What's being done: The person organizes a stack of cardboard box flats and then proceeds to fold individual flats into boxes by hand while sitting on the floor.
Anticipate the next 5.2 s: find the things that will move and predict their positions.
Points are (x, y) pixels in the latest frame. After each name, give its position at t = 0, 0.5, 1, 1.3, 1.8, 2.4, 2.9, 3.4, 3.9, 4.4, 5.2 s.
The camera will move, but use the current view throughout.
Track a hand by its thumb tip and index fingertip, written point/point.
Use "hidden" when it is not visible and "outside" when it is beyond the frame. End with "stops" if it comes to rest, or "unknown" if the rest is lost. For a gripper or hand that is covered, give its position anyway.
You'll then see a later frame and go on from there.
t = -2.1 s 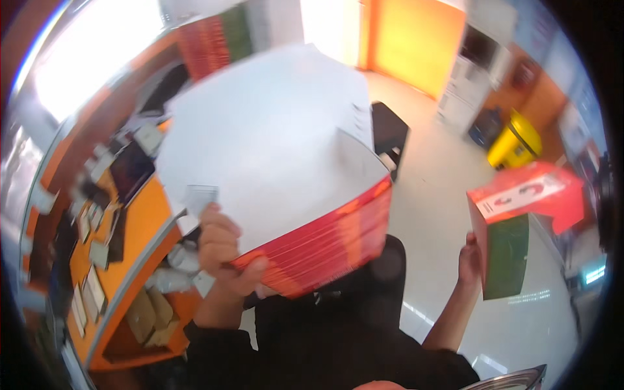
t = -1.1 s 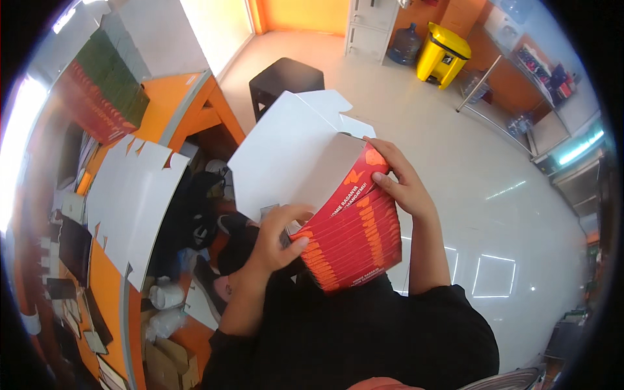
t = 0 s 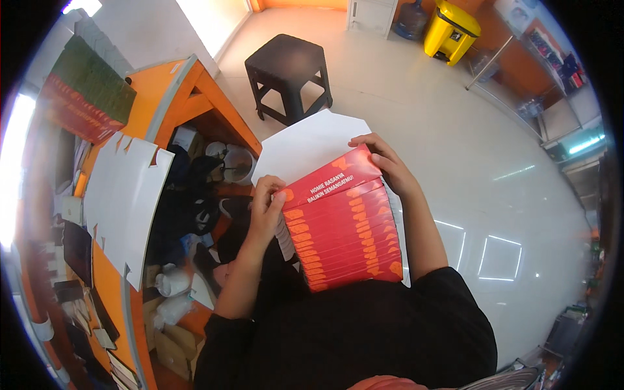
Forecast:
stack of nested red boxes: (343, 232) (340, 233) (340, 236) (340, 235) (340, 237) (340, 241) (342, 240) (326, 240) (309, 232) (329, 224) (302, 232)
red and green cardboard box: (322, 164) (317, 169) (308, 168) (315, 169) (325, 170) (324, 162) (329, 172) (310, 180) (302, 181) (320, 173) (294, 178)
left hand: (283, 191)/(282, 184) (279, 202)/(279, 213) (268, 203)/(269, 214) (271, 195)/(268, 207) (274, 192)/(265, 185) (285, 207)/(280, 205) (292, 204)/(285, 188) (306, 214)/(289, 205) (273, 204)/(264, 191) (291, 184)/(295, 188) (274, 189)/(276, 189)
right hand: (371, 156)/(355, 140) (374, 159)/(375, 152) (376, 174)/(381, 157) (374, 167)/(375, 150) (375, 175)/(366, 147) (376, 173)/(378, 176) (378, 176)/(379, 183) (303, 195)/(293, 196) (311, 180)/(283, 181) (308, 179)/(303, 182) (290, 188)/(287, 189)

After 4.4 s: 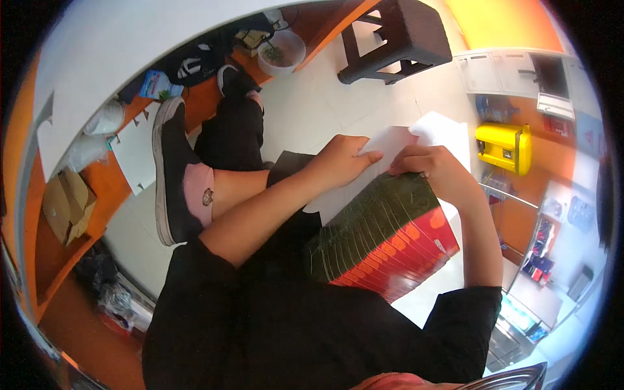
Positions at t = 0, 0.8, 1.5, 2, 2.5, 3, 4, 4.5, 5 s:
stack of nested red boxes: (385, 232) (371, 231) (389, 229) (370, 239) (364, 233) (380, 248) (381, 246) (384, 247) (380, 242)
red and green cardboard box: (429, 190) (429, 185) (426, 167) (406, 187) hidden hidden hidden hidden hidden
left hand: (382, 156)/(370, 156) (386, 158)/(377, 154) (355, 134)/(348, 112) (376, 163)/(356, 178) (340, 302)/(355, 194) (328, 295)/(346, 220) (353, 275)/(374, 202) (366, 259)/(383, 186) (375, 246)/(390, 176)
right hand: (410, 178)/(400, 173) (410, 183)/(402, 177) (488, 188)/(468, 186) (426, 216)/(416, 223) (429, 219)/(417, 218) (432, 222)/(421, 229) (433, 220)/(422, 232) (436, 223)/(423, 238) (430, 217)/(420, 231)

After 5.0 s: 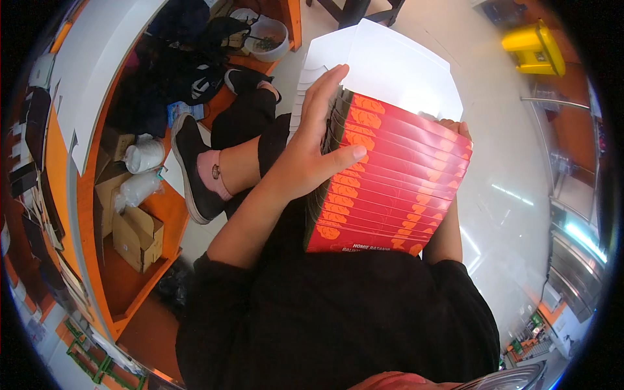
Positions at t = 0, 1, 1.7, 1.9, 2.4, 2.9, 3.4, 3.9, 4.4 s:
stack of nested red boxes: (388, 158) (393, 152) (91, 21) (44, 207) (42, 216) stops
red and green cardboard box blank, white inside: (93, 57) (93, 57) (93, 57) (93, 57) (84, 54) (82, 54) hidden (272, 33) outside
left hand: (362, 155)/(344, 76) (358, 169)/(318, 102) (101, 266)/(39, 224) (79, 272)/(64, 302) (51, 251)/(49, 296) (81, 315)/(59, 313) (97, 329)/(35, 243) (314, 92)/(326, 23) (419, 72)/(428, 58)
right hand: (458, 124)/(452, 142) (454, 129)/(444, 116) unknown

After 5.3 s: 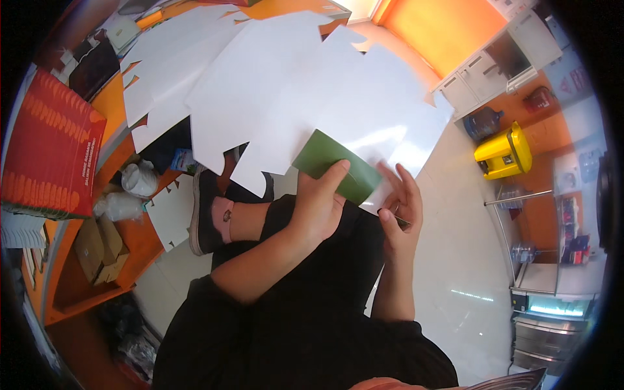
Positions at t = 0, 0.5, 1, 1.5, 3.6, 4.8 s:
red and green cardboard box blank, white inside: (317, 112) (317, 112) (280, 124) (307, 111) (377, 161) (374, 185)
left hand: (341, 160)/(339, 151) (336, 195)/(336, 155) (354, 180)/(336, 155) (363, 183)/(350, 155) (300, 150)/(330, 153) (318, 230)/(330, 202)
right hand: (374, 208)/(402, 168) (364, 234)/(365, 190) (395, 187)/(397, 177) (383, 185)/(379, 168) (478, 204)/(498, 182) (440, 230)/(414, 205)

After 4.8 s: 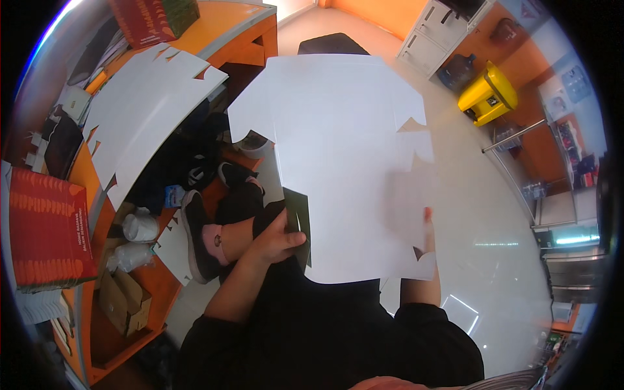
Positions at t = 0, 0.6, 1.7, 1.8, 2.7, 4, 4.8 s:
red and green cardboard box blank, white inside: (346, 171) (340, 181) (337, 193) (337, 243) (265, 147) (310, 211) (364, 178)
left hand: (296, 234)/(307, 201) (260, 218)/(300, 207) (272, 209)/(301, 207) (273, 207)/(304, 206) (269, 229)/(246, 187) (354, 230)/(358, 196) (382, 239)/(383, 210)
right hand: (429, 198)/(396, 178) (386, 216)/(377, 178) (381, 200)/(375, 191) (385, 197)/(377, 189) (450, 242)/(420, 169) (383, 245)/(384, 241) (417, 182)/(408, 150)

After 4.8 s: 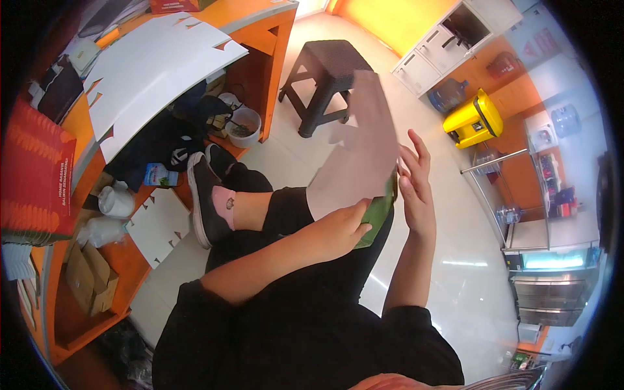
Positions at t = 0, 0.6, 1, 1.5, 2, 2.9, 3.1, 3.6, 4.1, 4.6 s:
red and green cardboard box blank, white inside: (361, 166) (383, 171) (360, 196) (379, 204) (347, 192) (264, 201) (276, 203) (314, 197) (322, 203) (346, 227)
left hand: (371, 226)/(373, 199) (378, 221)/(377, 180) (375, 225)/(369, 174) (330, 249)/(345, 228) (355, 214)/(358, 182) (278, 208)/(280, 173) (290, 204)/(285, 158) (342, 213)/(339, 170) (354, 226)/(357, 188) (382, 260)/(385, 248)
right hand: (411, 173)/(404, 146) (388, 196)/(393, 183) (378, 211)/(378, 208) (423, 166)/(413, 166) (375, 231)/(392, 206) (307, 233)/(306, 210) (326, 222)/(328, 201) (345, 227)/(353, 215) (391, 212)/(396, 157) (399, 245)/(392, 223)

